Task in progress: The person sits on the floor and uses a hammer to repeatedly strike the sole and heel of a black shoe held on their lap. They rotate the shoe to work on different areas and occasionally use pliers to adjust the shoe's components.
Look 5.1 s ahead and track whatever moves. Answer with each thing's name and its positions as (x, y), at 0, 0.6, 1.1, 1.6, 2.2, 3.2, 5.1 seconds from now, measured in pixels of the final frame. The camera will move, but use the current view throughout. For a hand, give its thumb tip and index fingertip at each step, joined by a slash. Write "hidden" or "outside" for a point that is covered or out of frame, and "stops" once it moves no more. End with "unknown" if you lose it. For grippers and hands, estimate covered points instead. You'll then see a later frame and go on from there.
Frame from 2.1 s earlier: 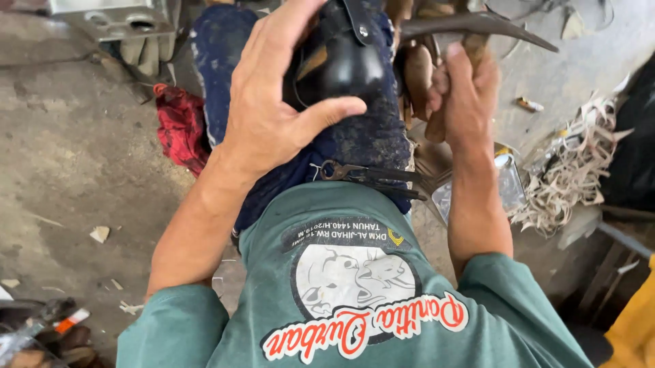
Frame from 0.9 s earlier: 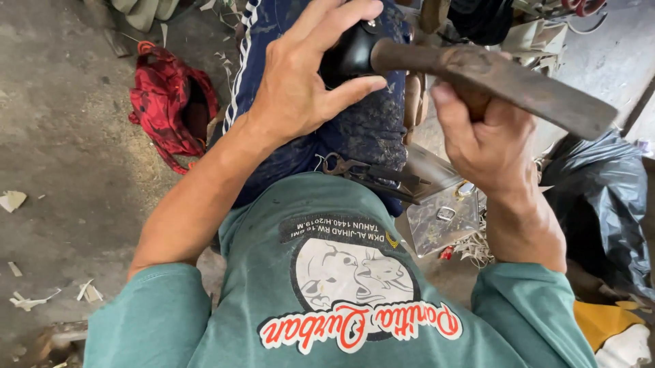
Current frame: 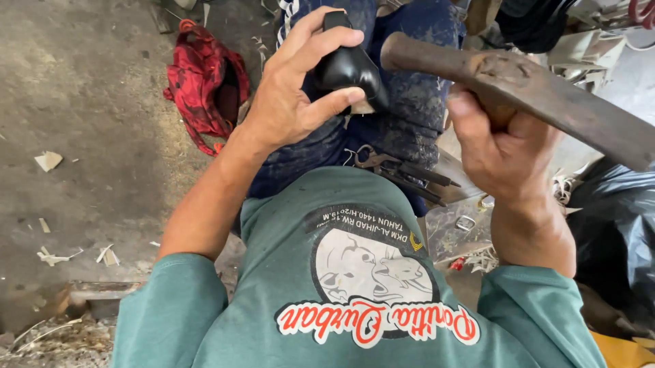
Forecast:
black leather shoe on wooden last: (348, 70) (342, 61) (336, 59) (327, 53) (316, 31) (375, 50) (368, 42)
cobbler's hammer with wooden handle: (507, 87) (473, 96) (458, 73) (420, 88) (384, 67) (512, 155) hidden
left hand: (360, 89)/(356, 36) (357, 77)/(352, 24) (340, 74)/(337, 25) (317, 75)/(313, 23) (296, 61)/(283, 17) (341, 83)/(295, 9) (341, 21)/outside
right hand: (459, 96)/(467, 86) (423, 87)/(438, 72) (427, 79)/(436, 103) (398, 100)/(401, 107) (368, 79)/(380, 58) (492, 180)/(472, 140) outside

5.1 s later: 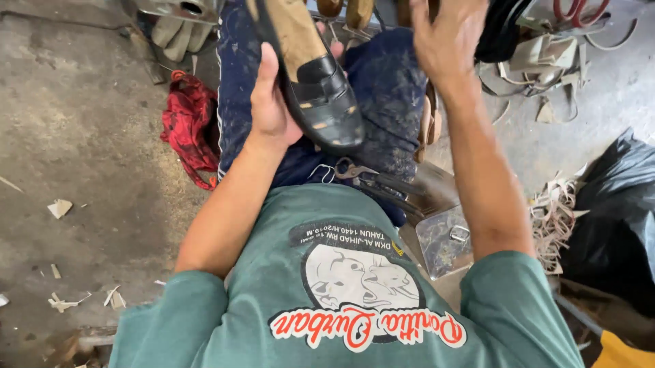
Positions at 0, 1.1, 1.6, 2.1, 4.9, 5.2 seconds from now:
black leather shoe on wooden last: (307, 70) (311, 90) (313, 92) (329, 76) hidden (207, 1)
metal pincers with black handles: (377, 182) (377, 182) (377, 182) (377, 182) (332, 121) (621, 90)
left hand: (277, 54)/(315, 29) (264, 66)/(325, 59) (267, 65)/(330, 62) (270, 98)/(343, 112) unknown

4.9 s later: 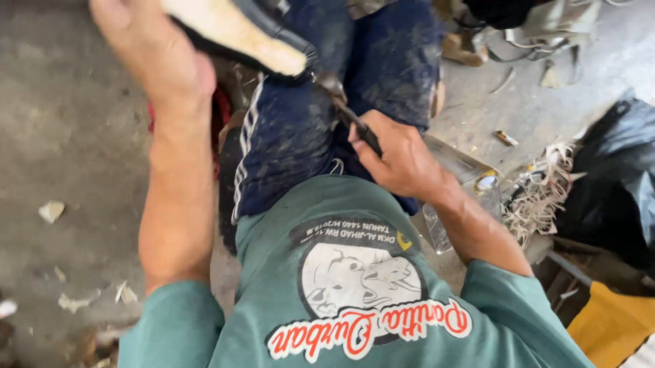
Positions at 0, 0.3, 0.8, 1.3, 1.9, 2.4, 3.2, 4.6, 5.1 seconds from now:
black leather shoe on wooden last: hidden (221, 4) (273, 26) (318, 27) outside (512, 9) (638, 64) (368, 62) (348, 69)
cobbler's hammer with wooden handle: hidden hidden hidden hidden hidden outside hidden outside (615, 51)
metal pincers with black handles: (353, 118) outside (546, 57) (385, 135) (618, 51) (576, 86) (519, 131) (390, 173) (390, 173)
right hand: (363, 143)/(358, 136) (612, 84)/(615, 74) (517, 93)/(522, 71) (397, 166)/(370, 152) (575, 78)/(576, 68) unknown

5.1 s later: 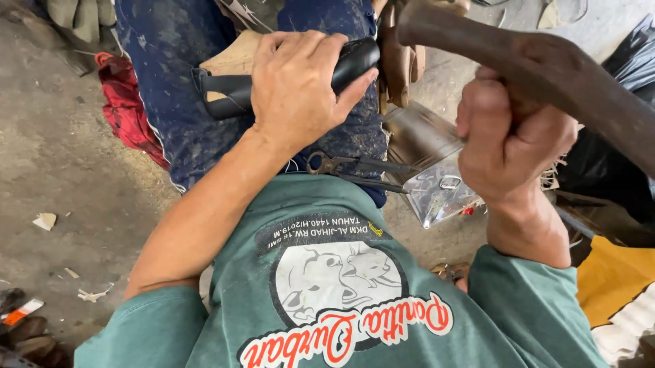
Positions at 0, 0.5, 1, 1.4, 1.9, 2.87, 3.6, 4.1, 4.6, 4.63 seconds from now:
cobbler's hammer with wooden handle: (542, 72) (493, 103) (523, 77) (492, 74) (500, 70) (454, 101) (445, 96) (458, 79) (472, 56) (493, 50)
left hand: (378, 72)/(343, 43) (375, 75)/(341, 50) (374, 79)/(343, 52) (370, 87)/(344, 59) (373, 89)/(346, 60) (368, 99)/(345, 65) (374, 92)/(332, 75) (371, 94)/(332, 77) (365, 94)/(335, 77) (365, 94)/(336, 75)
right hand: (463, 90)/(457, 92) (421, 108)/(430, 90) (439, 94)/(446, 102) (459, 83)/(459, 79) (472, 77)/(464, 112) (432, 108)/(447, 89) (433, 101)/(449, 88) (452, 86)/(459, 78) (462, 65)/(456, 94) (478, 58)/(462, 92)

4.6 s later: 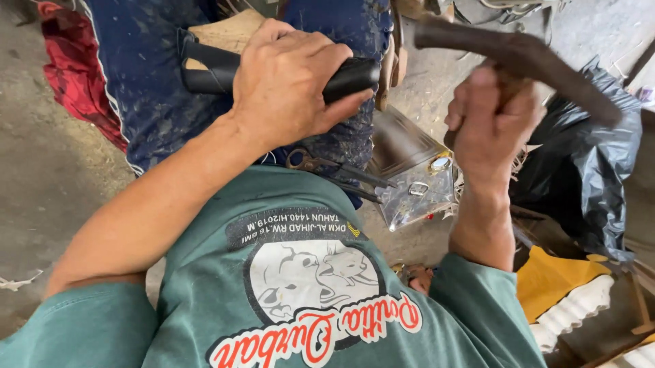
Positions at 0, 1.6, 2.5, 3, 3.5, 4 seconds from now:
black leather shoe on wooden last: (268, 61) (256, 165) (207, 156) (191, 140) (138, 171) (126, 94)
cobbler's hammer with wooden handle: (517, 61) (454, 206) (393, 167) (385, 144) outside hidden
left hand: (366, 89)/(340, 65) (295, 203)/(290, 155) (235, 189)/(235, 135) (182, 189)/(195, 124) outside outside/(97, 1)
right hand: (487, 68)/(463, 101) (405, 184)/(414, 198) (358, 177)/(381, 184) (349, 149)/(342, 157) outside outside

